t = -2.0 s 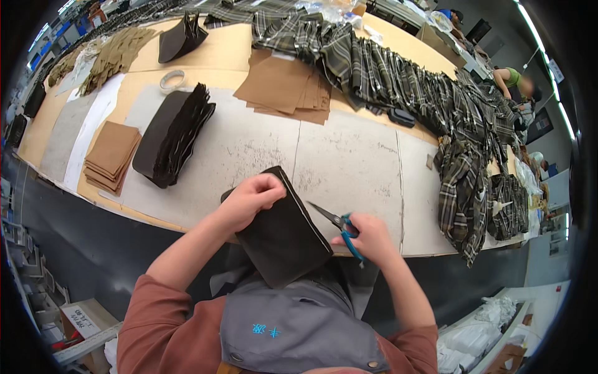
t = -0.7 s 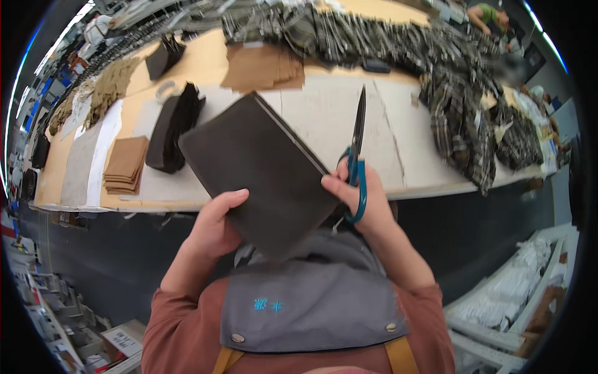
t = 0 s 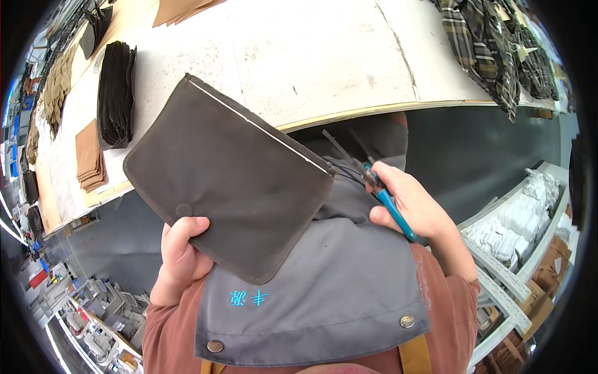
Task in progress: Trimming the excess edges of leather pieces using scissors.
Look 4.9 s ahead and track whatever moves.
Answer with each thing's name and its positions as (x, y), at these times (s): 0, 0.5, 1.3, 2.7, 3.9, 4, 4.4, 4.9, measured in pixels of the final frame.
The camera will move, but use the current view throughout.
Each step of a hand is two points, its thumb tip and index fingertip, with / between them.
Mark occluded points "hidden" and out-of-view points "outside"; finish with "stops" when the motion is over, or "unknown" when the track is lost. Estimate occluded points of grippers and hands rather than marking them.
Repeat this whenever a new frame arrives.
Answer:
teal-handled scissors: (373, 180) (373, 186) (374, 184) (364, 176) (362, 169) stops
dark brown leather flap: (231, 178) (234, 172) (234, 167) (237, 164) (241, 163) stops
left hand: (197, 222)/(213, 188) (202, 219)/(218, 184) (211, 213)/(222, 181) (218, 211)/(231, 182) (226, 211)/(240, 181) (227, 211)/(241, 181) (227, 209)/(240, 178) (228, 207)/(239, 176)
right hand: (361, 214)/(380, 189) (369, 217)/(381, 192) (365, 219)/(399, 194) (352, 211)/(385, 187) (347, 199)/(377, 175) (345, 198)/(376, 174) (342, 198)/(365, 181) (344, 199)/(370, 183)

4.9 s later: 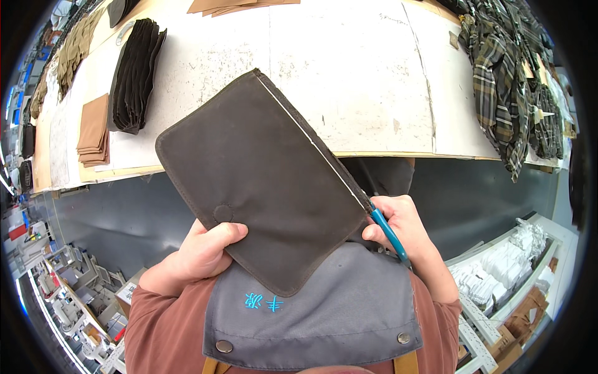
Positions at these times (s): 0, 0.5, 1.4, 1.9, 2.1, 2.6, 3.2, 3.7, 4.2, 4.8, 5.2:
teal-handled scissors: (373, 210) (373, 202) (369, 193) (369, 193) (370, 194) (370, 187) (366, 179) (366, 180) (367, 180) (359, 161) (358, 162)
left hand: (241, 229)/(254, 197) (242, 233)/(256, 200) (246, 234)/(261, 203) (246, 233)/(260, 201) (247, 234)/(263, 201) (250, 235)/(263, 203) (253, 228)/(273, 213) (254, 236)/(271, 204) (254, 235)/(272, 204) (259, 238)/(278, 209) (259, 236)/(278, 209)
right hand: (351, 237)/(375, 224) (355, 228)/(380, 208) (346, 223)/(379, 209) (348, 221)/(381, 211) (348, 217)/(380, 213) (355, 215)/(381, 206) (343, 205)/(373, 196) (343, 205)/(377, 200) (345, 200)/(374, 204) (332, 188)/(371, 182) (333, 188)/(370, 185)

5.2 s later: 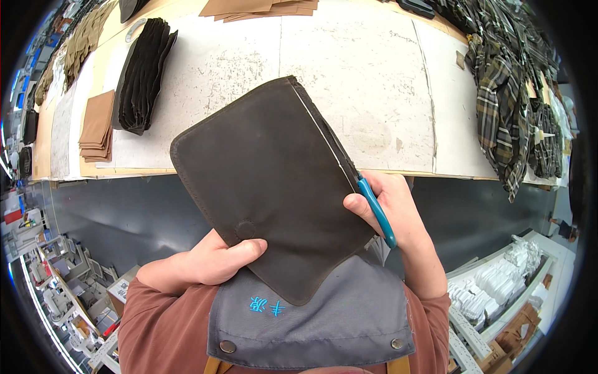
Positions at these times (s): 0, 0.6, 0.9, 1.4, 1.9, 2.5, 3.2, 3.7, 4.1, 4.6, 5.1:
teal-handled scissors: (361, 180) (363, 181) (361, 177) (362, 179) (364, 181) (353, 159) (359, 154) (351, 145) (351, 145) (354, 144) (376, 129)
left hand: (260, 247)/(279, 221) (263, 242)/(283, 232) (262, 247)/(281, 220) (263, 241)/(284, 229) (263, 241)/(283, 229) (265, 242)/(285, 231) (267, 242)/(287, 230) (268, 243)/(289, 228) (268, 243)/(289, 227) (269, 243)/(290, 228) (268, 247)/(286, 221)
right hand: (335, 204)/(370, 202) (341, 204)/(367, 192) (335, 204)/(370, 198) (337, 204)/(372, 202) (339, 201)/(370, 204) (326, 183)/(362, 184) (335, 177)/(364, 185) (324, 166)/(360, 174) (324, 165)/(360, 177) (329, 160)/(362, 178) (353, 142)/(373, 160)

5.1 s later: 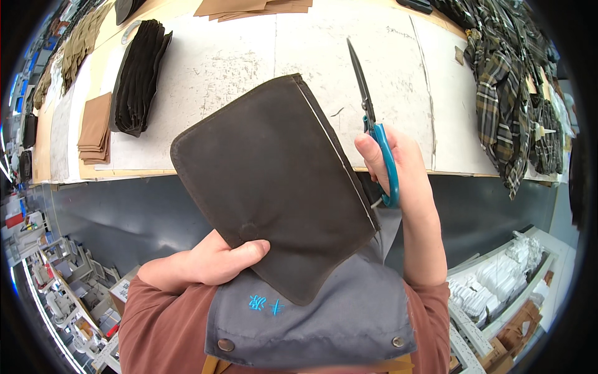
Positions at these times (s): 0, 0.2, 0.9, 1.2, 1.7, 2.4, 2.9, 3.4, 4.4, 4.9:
teal-handled scissors: (373, 126) (379, 137) (371, 134) (365, 129) (363, 131) (405, 128) (461, 195) (447, 171) (424, 142) (451, 175)
dark brown leather flap: (276, 187) (259, 174) (289, 187) (290, 187) (291, 190) (259, 161) (343, 129) (168, 21) (120, 14) (120, 14)
left hand: (265, 247)/(282, 221) (246, 227)/(262, 197) (268, 252)/(287, 222) (269, 253)/(290, 225) (270, 248)/(291, 227) (243, 211)/(254, 177) (329, 156)/(329, 130) (127, 50)/(121, 30) (223, 65)/(237, 24) (349, 214)/(379, 192)
right hand: (349, 140)/(370, 158) (358, 152)/(376, 166) (353, 151)/(382, 146) (357, 142)/(377, 142) (358, 139)/(377, 145) (388, 128)/(393, 144) (461, 193)/(442, 195) (447, 169)/(428, 176) (413, 141)/(403, 153) (448, 170)/(429, 179)

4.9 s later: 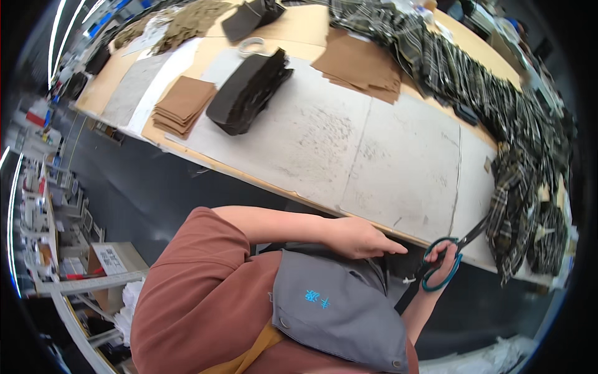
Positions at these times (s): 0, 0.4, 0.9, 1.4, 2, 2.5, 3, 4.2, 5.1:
teal-handled scissors: (456, 249) (448, 240) (443, 235) (438, 230) (429, 226) (429, 219) (441, 200) (399, 279) (398, 280)
dark brown leather flap: (234, 89) (234, 89) (234, 89) (235, 91) (239, 89) (264, 86) (367, 178) (336, 231) (341, 228)
left hand: (380, 259)/(404, 249) (298, 211)/(318, 199) (212, 107)/(210, 103) (219, 93)/(218, 97) (226, 85)/(229, 88) (226, 94)/(235, 92) (298, 175)/(323, 174) (279, 248)/(294, 229) (287, 249)/(301, 229)

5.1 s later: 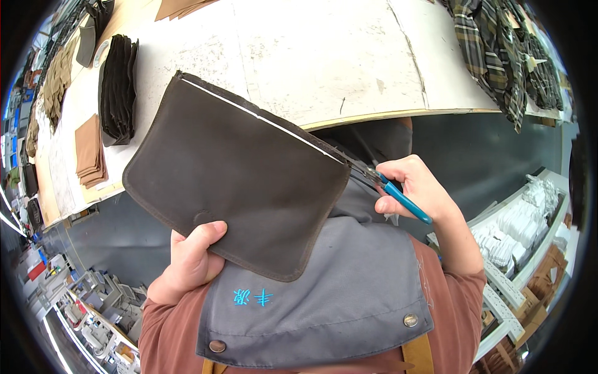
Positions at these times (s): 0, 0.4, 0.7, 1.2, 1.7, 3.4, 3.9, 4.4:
teal-handled scissors: (383, 183) (381, 183) (380, 184) (374, 176) (376, 175) (371, 168) (368, 160) (360, 156)
left hand: (213, 229)/(221, 193) (215, 227)/(222, 192) (215, 228)/(221, 195) (224, 227)/(230, 195) (225, 226)/(232, 193) (232, 225)/(236, 189) (234, 224)/(242, 193) (237, 226)/(244, 195)
right hand: (366, 210)/(401, 192) (365, 212)/(403, 193) (366, 215)/(403, 192) (356, 205)/(393, 181) (357, 205)/(398, 184) (348, 196)/(386, 182) (347, 185)/(377, 168) (335, 182)/(375, 168)

